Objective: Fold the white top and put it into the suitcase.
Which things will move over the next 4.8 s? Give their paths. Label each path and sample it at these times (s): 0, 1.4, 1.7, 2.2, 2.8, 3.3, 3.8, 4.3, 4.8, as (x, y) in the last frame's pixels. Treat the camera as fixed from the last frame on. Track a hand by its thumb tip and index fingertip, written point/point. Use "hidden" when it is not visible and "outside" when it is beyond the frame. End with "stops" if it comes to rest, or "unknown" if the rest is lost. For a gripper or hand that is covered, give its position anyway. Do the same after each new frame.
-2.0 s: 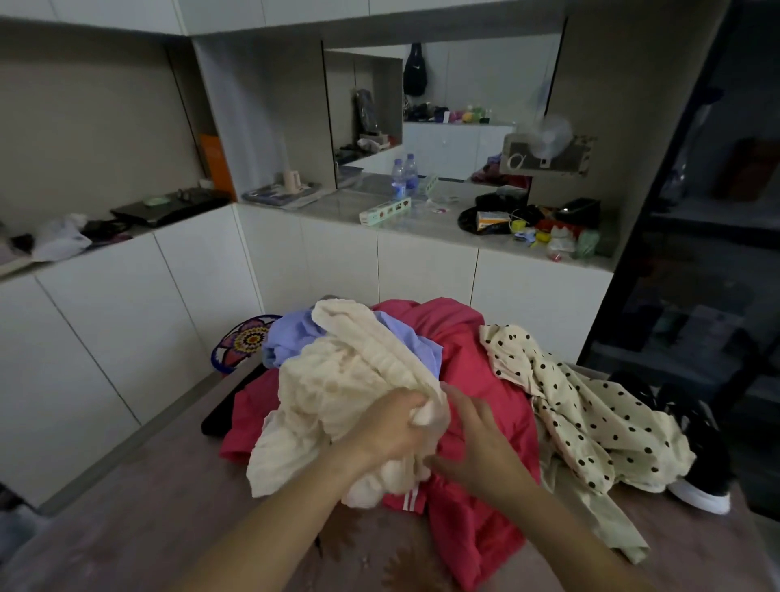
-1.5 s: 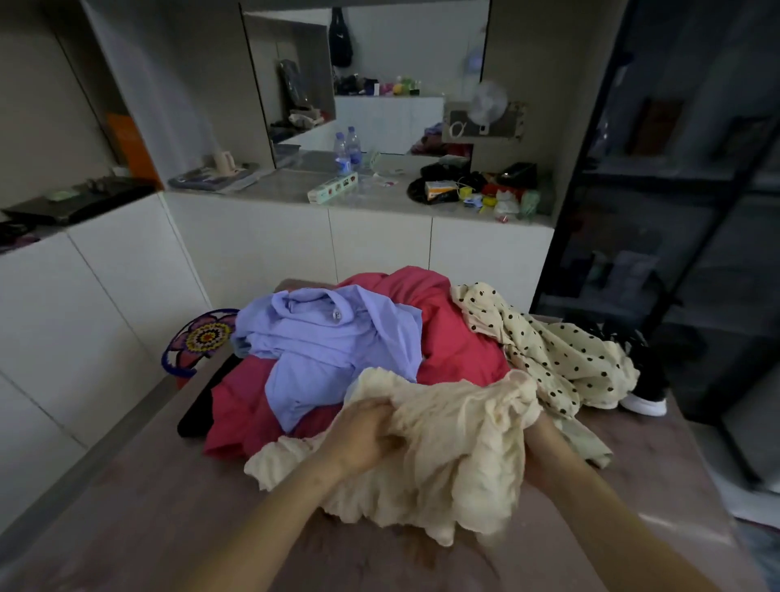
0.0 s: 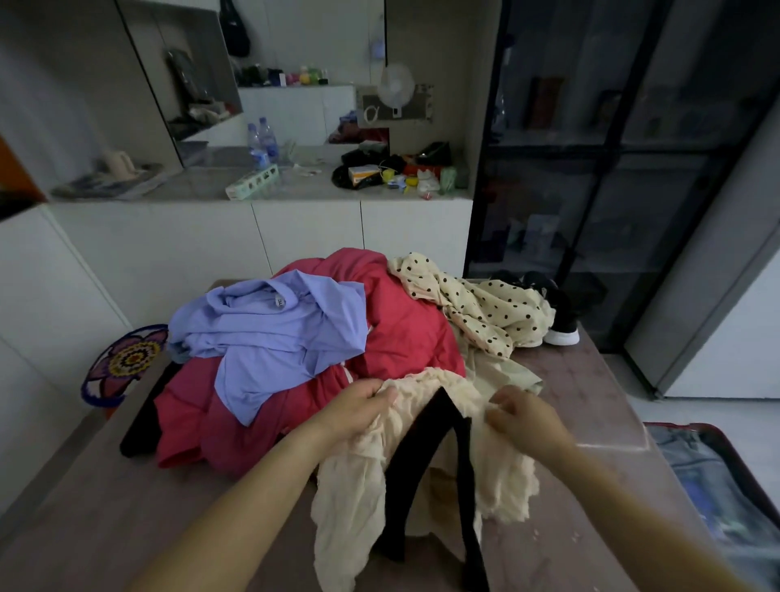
cream-white ruffled top with black collar: (420, 458) (427, 450) (447, 409) (456, 372) (548, 319) (647, 337) (506, 495) (502, 495) (497, 482)
left hand: (396, 389)/(388, 409) (351, 394)/(340, 392) (370, 308)/(378, 314) (374, 267)/(363, 265) (533, 132)/(488, 149) (592, 224)/(565, 204) (355, 505)/(345, 522) (382, 517)/(375, 518) outside
right hand: (484, 409)/(495, 410) (502, 405)/(515, 398) (535, 322)/(524, 319) (559, 272)/(563, 283) (752, 125)/(740, 119) (731, 35)/(709, 23) (394, 416)/(386, 403) (480, 455)/(470, 441) outside/(576, 544)

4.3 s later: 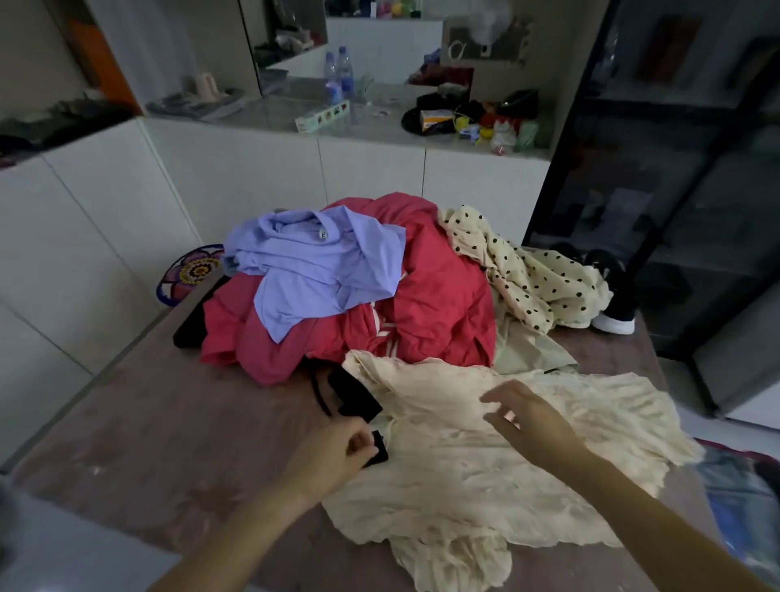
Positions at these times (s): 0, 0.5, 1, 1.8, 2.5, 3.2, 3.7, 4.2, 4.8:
cream-white ruffled top with black collar: (500, 458) (500, 447) (529, 491) (531, 484) (533, 529) (542, 521) (537, 459) (555, 498) (542, 515)
left hand: (378, 447)/(372, 446) (435, 567)/(443, 541) (467, 502)/(446, 509) (473, 508)/(453, 517) (473, 535)/(465, 540) (468, 444)/(466, 414) (406, 312)/(411, 305) (417, 490)/(405, 475) (422, 444)/(426, 431)
right hand: (487, 417)/(480, 402) (567, 572)/(568, 524) (621, 507)/(628, 515) (666, 584)/(668, 563) (747, 570)/(708, 558) (654, 498)/(653, 460) (655, 356)/(643, 351) (674, 458)/(678, 457) (548, 523)/(538, 501)

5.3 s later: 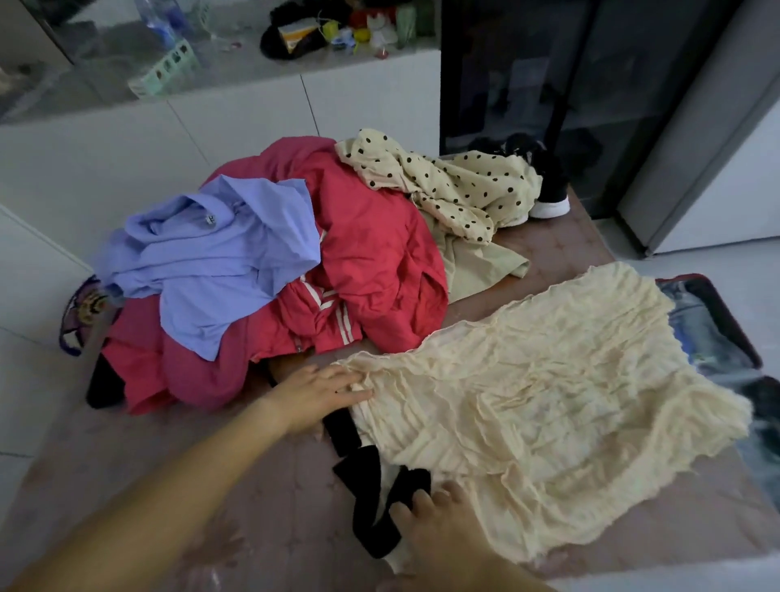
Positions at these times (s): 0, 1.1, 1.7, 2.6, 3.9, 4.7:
cream-white ruffled top with black collar: (530, 415) (584, 391) (574, 397) (562, 394) (558, 415) (561, 426)
left hand: (319, 421)/(374, 384) (446, 396)/(492, 348) (432, 375)/(470, 384) (462, 417)/(528, 369) (533, 422)/(546, 378) (513, 390)/(497, 341)
right hand: (382, 562)/(413, 538) (514, 483)/(544, 433) (539, 499)/(535, 446) (545, 522)/(567, 457) (578, 468)/(592, 450) (617, 461)/(645, 464)

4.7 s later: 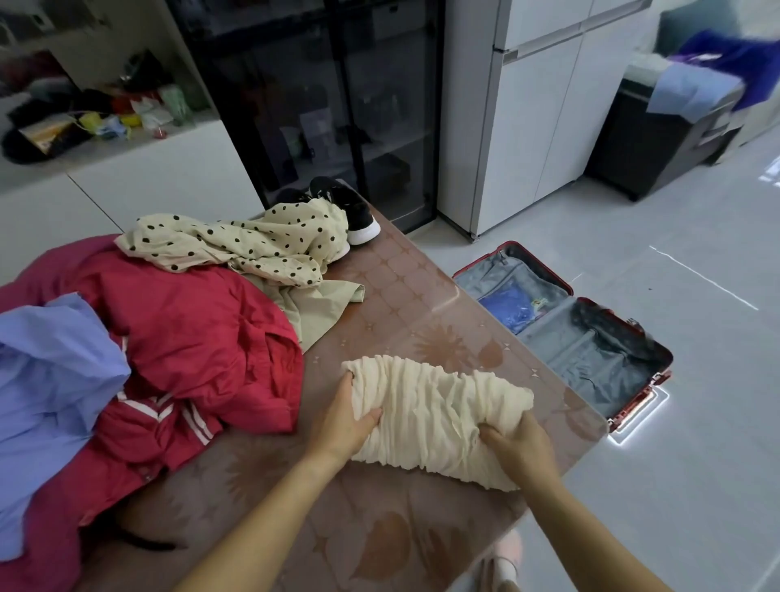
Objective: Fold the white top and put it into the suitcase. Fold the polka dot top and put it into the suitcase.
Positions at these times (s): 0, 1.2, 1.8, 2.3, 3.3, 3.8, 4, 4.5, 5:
cream-white ruffled top with black collar: (433, 419) (640, 321) (552, 353) (528, 366) hidden hidden hidden hidden hidden
cream top with black polka dots: (250, 242) (250, 242) (250, 242) (250, 242) (250, 242) (250, 242) (250, 242) (263, 244) (252, 212)
left hand: (384, 407)/(357, 368) (608, 327)/(583, 317) (539, 361)/(519, 362) (514, 369)/(498, 373) (493, 208)/(472, 203) (362, 287)/(328, 276) (294, 278)/(253, 272) (188, 251)/(195, 265) (58, 139)/(67, 147)
right hand: (481, 426)/(502, 417) (666, 309)/(659, 299) (568, 341)/(563, 334) (539, 352)/(538, 346) (531, 204)/(531, 180) (428, 229)/(408, 199) (354, 246)/(337, 221) (313, 282)/(310, 267) (313, 73)/(301, 79)

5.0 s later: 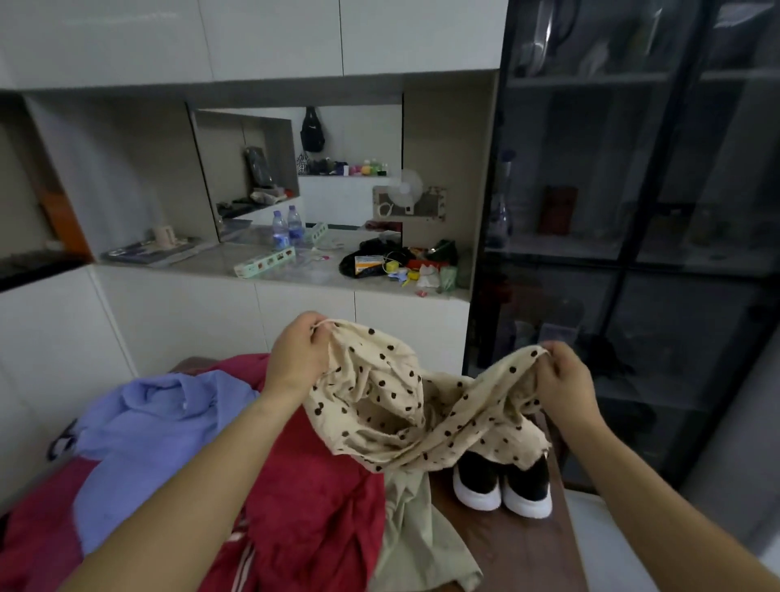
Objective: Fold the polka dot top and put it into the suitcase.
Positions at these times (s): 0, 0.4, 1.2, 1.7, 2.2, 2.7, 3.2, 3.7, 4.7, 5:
cream top with black polka dots: (420, 415) (427, 481) outside (456, 585) (455, 475) (474, 494) (443, 471) (417, 468) outside (444, 515)
left hand: (324, 320)/(328, 323) (261, 336)/(268, 364) (408, 403)/(411, 411) (496, 521)/(424, 561) (345, 344)/(342, 365) (340, 361)/(334, 382) (263, 286)/(274, 301) (175, 267)/(163, 290) (246, 400)/(260, 391) (327, 285)/(345, 279)
right hand: (543, 352)/(528, 351) (640, 299)/(612, 302) (404, 576)/(395, 590) (487, 344)/(469, 357) (671, 315)/(657, 316) (734, 367)/(702, 373) (760, 305)/(688, 292) (743, 320)/(696, 317) (753, 476)/(700, 403) (672, 324)/(636, 296)

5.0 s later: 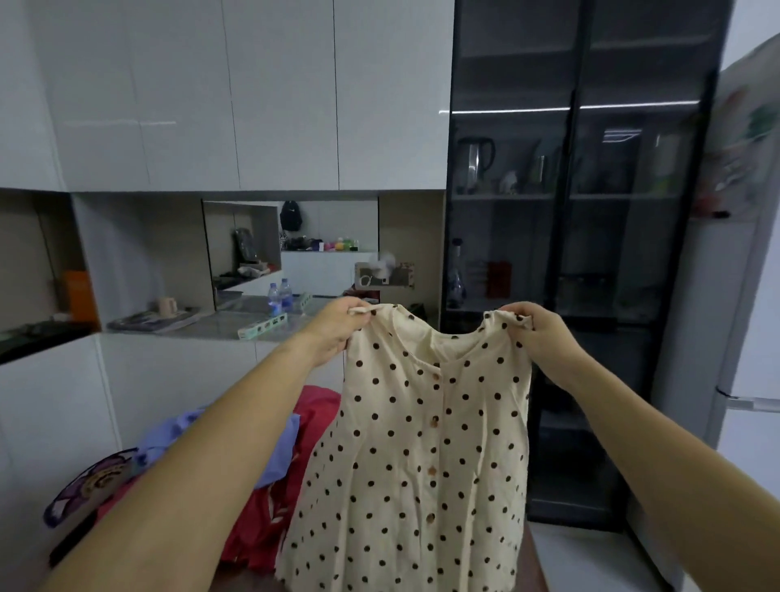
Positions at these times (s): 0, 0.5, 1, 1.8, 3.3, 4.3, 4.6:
cream top with black polka dots: (429, 458) (446, 502) outside outside outside outside outside
left hand: (370, 315)/(379, 312) (381, 462)/(392, 460) outside outside (396, 507)/(401, 482) outside outside
right hand: (512, 323)/(498, 313) (519, 465)/(509, 457) outside outside outside (496, 523)/(503, 534) (455, 538)/(460, 525)

